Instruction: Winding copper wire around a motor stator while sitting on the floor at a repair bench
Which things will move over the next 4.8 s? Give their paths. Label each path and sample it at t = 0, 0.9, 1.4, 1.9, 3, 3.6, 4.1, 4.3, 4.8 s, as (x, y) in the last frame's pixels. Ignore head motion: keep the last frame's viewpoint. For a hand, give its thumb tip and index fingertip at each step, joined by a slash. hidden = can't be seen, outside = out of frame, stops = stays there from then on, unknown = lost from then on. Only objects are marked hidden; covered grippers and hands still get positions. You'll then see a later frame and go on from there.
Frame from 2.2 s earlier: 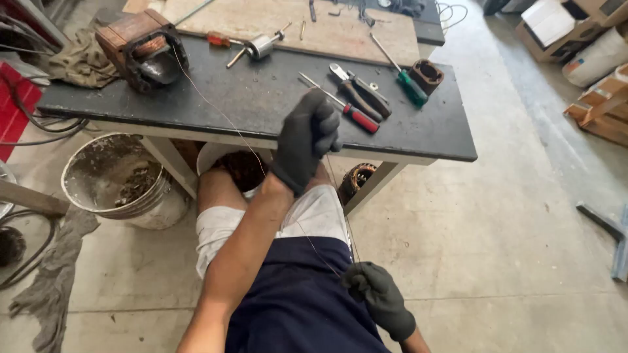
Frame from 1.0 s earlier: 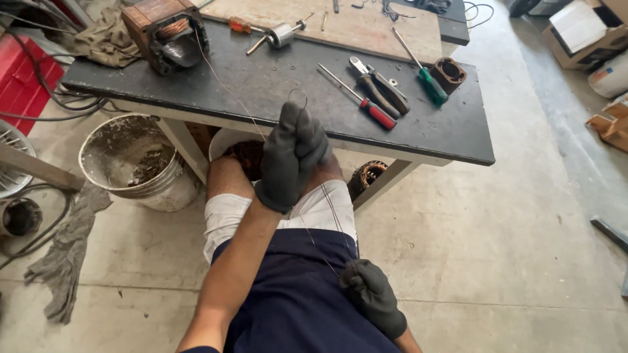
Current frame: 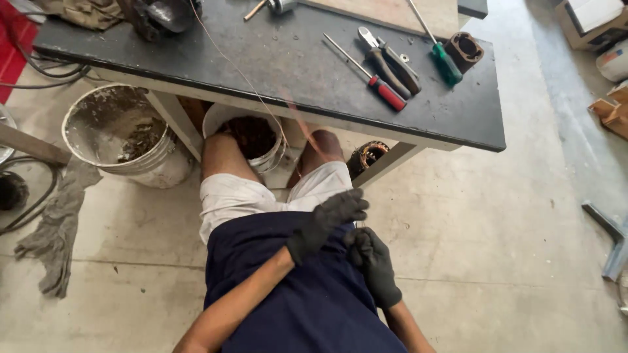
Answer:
thin copper wire: (329, 172) (314, 173) (318, 169) (302, 181) (291, 156) (302, 173) (281, 152) (282, 154) (286, 151)
left hand: (348, 206)/(361, 192) (344, 192)/(366, 215) (332, 176)/(348, 211) (263, 94)/(262, 119) (258, 90)/(273, 94) (243, 76)/(252, 94) (229, 66)/(225, 98) (228, 68)/(225, 97) (233, 72)/(247, 92)
right hand: (362, 233)/(347, 240) (359, 245)/(335, 240) (344, 247)/(350, 267) (338, 252)/(348, 271) (304, 176)/(310, 192) (377, 257)/(375, 273) (389, 240)/(372, 251) (377, 237)/(367, 223) (347, 244)/(334, 241)

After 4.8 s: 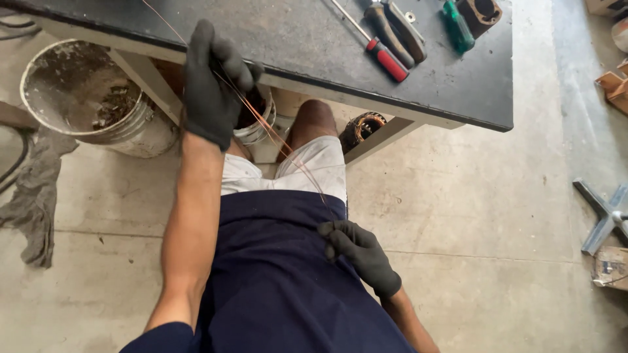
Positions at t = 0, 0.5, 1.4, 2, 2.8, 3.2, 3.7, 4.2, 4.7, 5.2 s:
thin copper wire: (270, 129) (285, 147) (282, 151) (289, 147) (281, 145) (276, 152) (277, 149) (284, 152) (280, 171) (282, 155)
left hand: (204, 29)/(223, 57) (324, 197)/(335, 181) (328, 177)/(333, 196) (330, 174)/(334, 197) (334, 173)/(336, 195) (334, 169)/(334, 192) (336, 174)/(330, 194) (337, 178)/(330, 197) (349, 232)/(350, 226) (341, 213)/(338, 222)
right hand: (335, 233)/(320, 229) (349, 238)/(333, 234) (343, 261)/(340, 241) (354, 259)/(340, 252) (334, 236)/(335, 228) (353, 238)/(343, 232) (339, 259)/(326, 250) (322, 252)/(337, 260) (347, 250)/(349, 257) (330, 249)/(340, 257)

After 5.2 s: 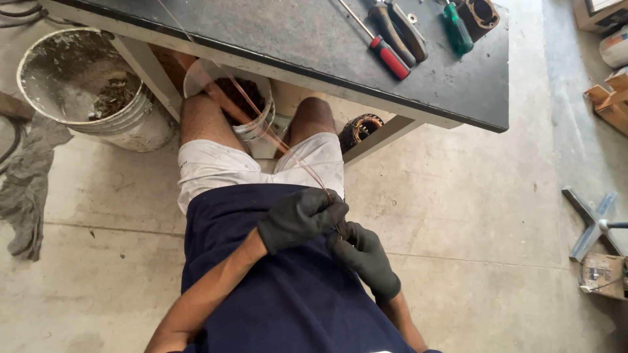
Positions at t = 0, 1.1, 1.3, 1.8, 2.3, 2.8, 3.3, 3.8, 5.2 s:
thin copper wire: (285, 149) (277, 145) (278, 143) (279, 143) (275, 149) (276, 146) (274, 150) (279, 147) (270, 146)
left hand: (342, 207)/(339, 217) (341, 209)/(336, 215) (341, 207)/(336, 214) (338, 196)/(331, 206) (334, 192)/(327, 206) (335, 190)/(326, 208) (333, 191)/(329, 209) stops
right hand: (329, 245)/(339, 252) (351, 223)/(359, 268) (351, 226)/(334, 249) (345, 219)/(337, 226) (347, 221)/(345, 210) (342, 222)/(341, 216) (353, 210)/(333, 222) (338, 224)/(344, 232) (350, 218)/(333, 233)

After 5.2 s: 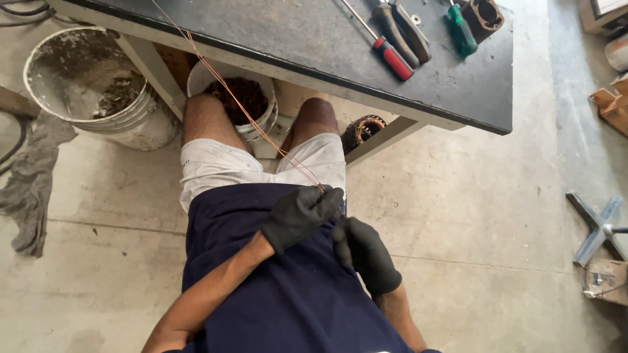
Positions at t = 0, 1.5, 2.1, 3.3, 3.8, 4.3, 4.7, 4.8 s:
thin copper wire: (273, 145) (273, 138) (265, 143) (259, 149) (255, 142) (259, 156) stops
left hand: (337, 191)/(331, 212) (343, 203)/(341, 224) (343, 200)/(337, 225) (343, 205)/(340, 225) (343, 202)/(340, 223) stops
right hand: (352, 217)/(334, 233) (341, 216)/(350, 210) (354, 217)/(344, 214) (348, 214)/(351, 205) (345, 221)/(350, 207) (340, 219)/(337, 215) (345, 218)/(344, 223) (347, 218)/(345, 222)

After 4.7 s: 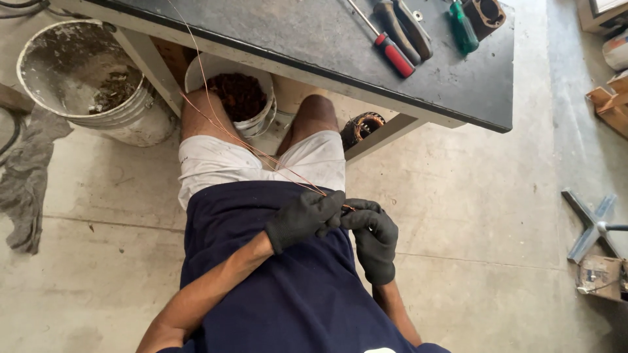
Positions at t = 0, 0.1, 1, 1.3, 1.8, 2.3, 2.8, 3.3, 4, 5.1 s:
thin copper wire: (255, 150) (254, 152) (258, 135) (259, 131) (252, 147) stops
left hand: (339, 198)/(335, 223) (339, 197)/(336, 221) (340, 198)/(336, 219) (342, 197)/(334, 226) (339, 196)/(332, 222) (333, 192)/(330, 221) (331, 191)/(330, 218) (330, 188)/(328, 217) (330, 193)/(326, 219) (335, 193)/(329, 220)
right hand: (344, 217)/(342, 222) (346, 217)/(344, 222) (355, 209)/(344, 206) (358, 201)/(336, 218) (334, 217)/(338, 220) (341, 212)/(335, 204) (330, 213)/(333, 205) (327, 212)/(328, 207) (332, 205)/(336, 198) (329, 218)/(333, 209)

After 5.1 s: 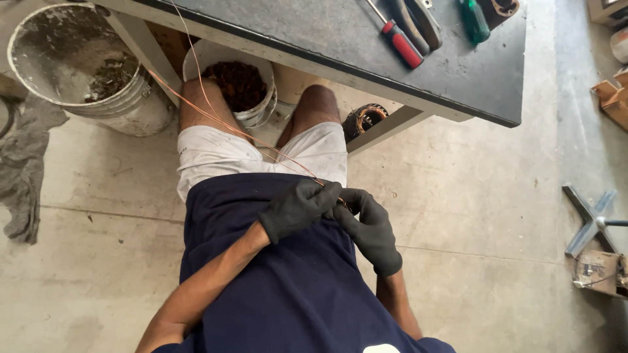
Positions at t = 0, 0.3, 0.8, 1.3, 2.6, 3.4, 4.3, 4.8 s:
right hand: (330, 210)/(334, 201) (332, 210)/(336, 204) (332, 209)/(332, 198) (330, 210)/(331, 200) (331, 206)/(339, 204) (341, 199)/(332, 210) (346, 192)/(336, 208) (345, 196)/(335, 207)

